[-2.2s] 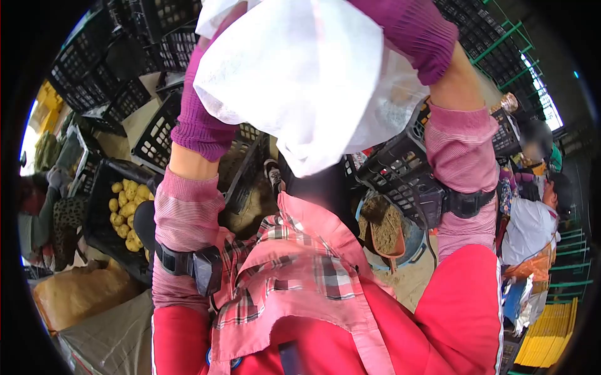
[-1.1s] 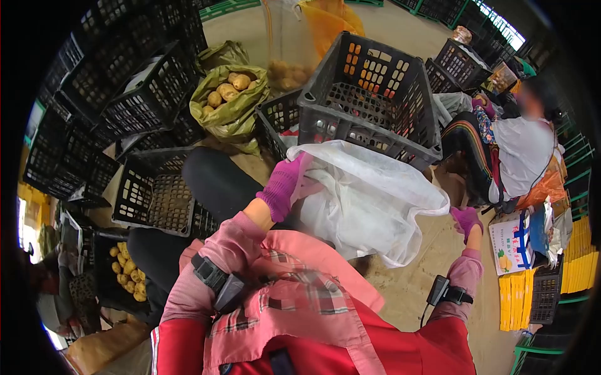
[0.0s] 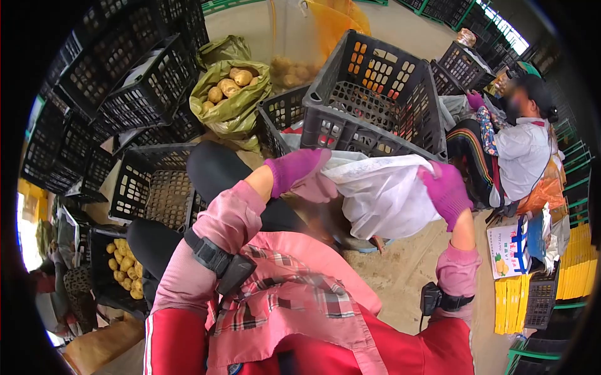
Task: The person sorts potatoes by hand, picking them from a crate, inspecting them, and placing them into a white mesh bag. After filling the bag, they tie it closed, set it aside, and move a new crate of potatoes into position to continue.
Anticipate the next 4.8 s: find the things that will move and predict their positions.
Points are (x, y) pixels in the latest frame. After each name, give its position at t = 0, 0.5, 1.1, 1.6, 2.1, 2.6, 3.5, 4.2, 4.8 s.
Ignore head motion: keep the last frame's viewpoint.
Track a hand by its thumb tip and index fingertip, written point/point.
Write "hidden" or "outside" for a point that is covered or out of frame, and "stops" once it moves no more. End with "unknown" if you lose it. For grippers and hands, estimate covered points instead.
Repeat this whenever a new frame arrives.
white mesh liner bag: (385, 192) (396, 178) (399, 180) (437, 152) (468, 145) (459, 159) (437, 192) (411, 186) (354, 151)
left hand: (329, 147)/(334, 178) (381, 95)/(396, 148) (458, 102)/(430, 142) (346, 176)/(353, 156) (367, 204)/(370, 179) (362, 188)/(360, 175) (367, 180)/(364, 166) (388, 209)/(395, 177) (295, 153)/(332, 148)
right hand: (417, 173)/(420, 172) (446, 140)/(442, 123) (447, 115)/(445, 90) (495, 123)/(488, 105) (515, 118)/(510, 99) (522, 121)/(519, 104) (462, 147)/(463, 135) (461, 148)/(467, 114) (322, 180)/(332, 139)

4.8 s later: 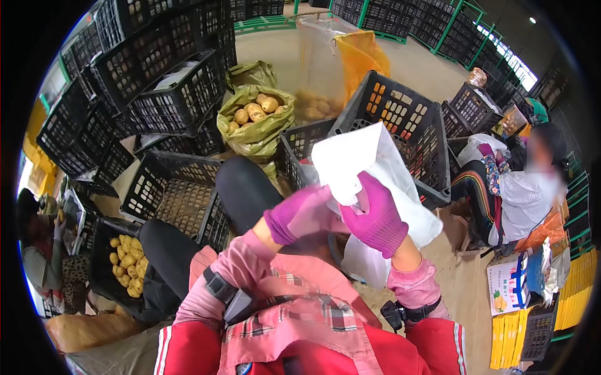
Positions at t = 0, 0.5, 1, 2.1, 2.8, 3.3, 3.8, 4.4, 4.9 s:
white mesh liner bag: (371, 183) (294, 161) (264, 163) (259, 158) (212, 138) (221, 117) (156, 177) (150, 181) hidden
left hand: (323, 179)/(353, 180) (265, 157)/(260, 134) (230, 157)/(235, 147) (218, 167)/(223, 151) (231, 185)/(223, 163) (162, 189)/(151, 176) (144, 201)/(126, 181) (146, 202)/(139, 190) unknown
right hand: (342, 206)/(353, 172) (314, 184)/(318, 170) (266, 184)/(263, 141) (280, 133)/(278, 118) (226, 143)/(215, 151) (222, 132)/(207, 140) (184, 163)/(168, 176) (163, 182)/(159, 158) (153, 214)/(142, 202)

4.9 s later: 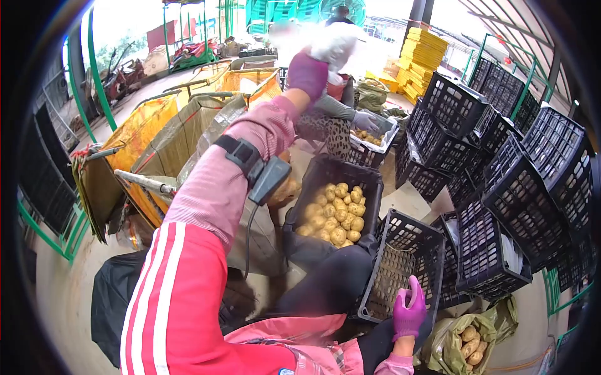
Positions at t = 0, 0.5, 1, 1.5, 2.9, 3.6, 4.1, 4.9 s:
white mesh liner bag: (331, 47) (254, 81) hidden hidden hidden hidden hidden hidden
empty black plastic crate: (406, 267) (406, 267) (406, 267) (410, 277) (416, 282) (412, 273) (415, 278) (418, 277)
left hand: (328, 58)/(322, 48) (243, 75)/(238, 64) (238, 90)/(234, 74) (257, 42)/(255, 28) (360, 323)/(360, 319) (358, 320)/(359, 316) (355, 315)/(357, 323) (366, 335)/(377, 312)
right hand: (401, 293)/(413, 278) (396, 279)/(404, 270) (404, 280)/(412, 272) (426, 289)/(434, 281) (414, 298)/(434, 288) (415, 295)/(434, 284) (414, 296)/(434, 286) (422, 290)/(438, 289)

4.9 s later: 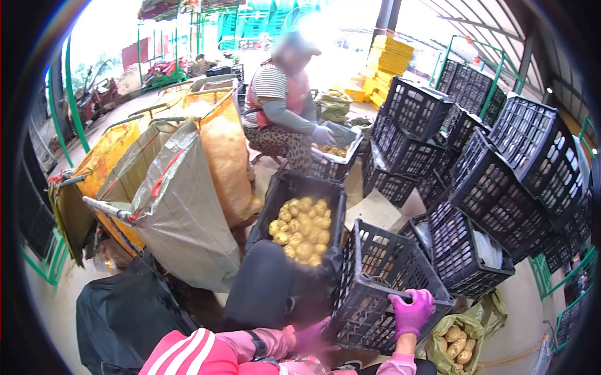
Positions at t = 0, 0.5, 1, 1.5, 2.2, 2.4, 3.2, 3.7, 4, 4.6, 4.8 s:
empty black plastic crate: (383, 286) (401, 267) (396, 233) (383, 155) (486, 182) (523, 319) hidden hidden hidden hidden hidden
left hand: (337, 348)/(345, 324) (340, 352)/(349, 343) (326, 322)/(342, 310) (256, 248)/(269, 232) (375, 311)/(384, 288) outside unknown
right hand: (388, 299)/(406, 296) (367, 321)/(398, 315) (323, 365)/(363, 359) outside unknown

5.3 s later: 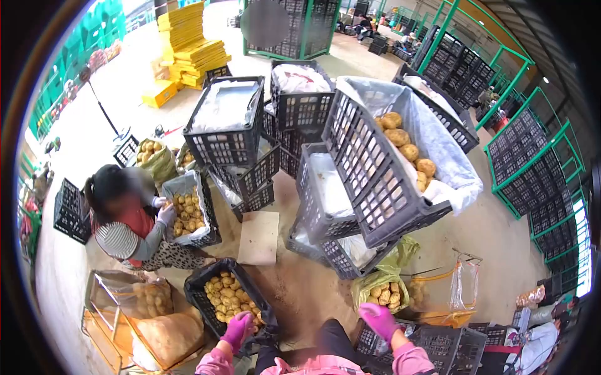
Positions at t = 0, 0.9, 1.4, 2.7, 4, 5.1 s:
white-lined crate of potatoes: (399, 157) (408, 142) (410, 176) (337, 331) (301, 300) (313, 320)
left hand: (251, 319)/(252, 315) (356, 92)/(349, 88) (360, 127)/(349, 115) (269, 314)/(266, 309) (309, 316)/(312, 307) (308, 333)/(305, 333)
right hand: (361, 313)/(360, 306) (460, 194)/(453, 197) (465, 260)/(462, 255) (394, 360)/(397, 352) (326, 318)/(327, 314) (324, 339)/(321, 339)

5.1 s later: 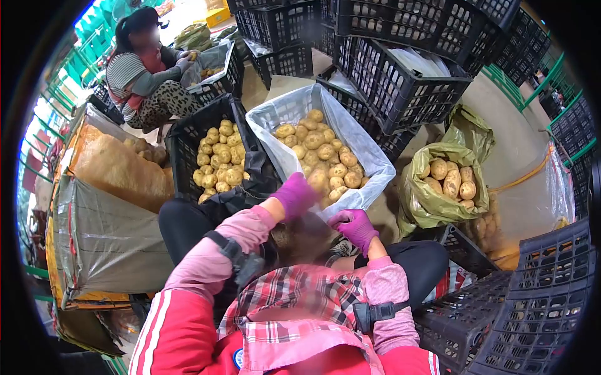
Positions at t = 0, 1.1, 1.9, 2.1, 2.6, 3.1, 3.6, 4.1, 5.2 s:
white-lined crate of potatoes: (319, 155) (310, 159) (317, 165) (316, 164) (306, 151) stops
large round potato: hidden hidden hidden hidden (351, 170) (275, 174) (282, 165) (285, 159) (296, 173)
left hand: (308, 206)/(303, 203) (292, 200)/(280, 190) (287, 206)/(289, 210) (290, 209)/(291, 215) (288, 218)/(286, 220) (272, 173)/(278, 160) (267, 156)/(279, 154) (263, 153)/(283, 151) (293, 184)/(294, 163)
right hand: (335, 227)/(330, 224) (340, 232)/(337, 215) (293, 246)/(291, 222) (301, 219)/(306, 203) (348, 176)/(350, 165) (283, 165)/(282, 161) (289, 157)/(288, 151) (289, 150)/(298, 143) (303, 157)/(302, 162)

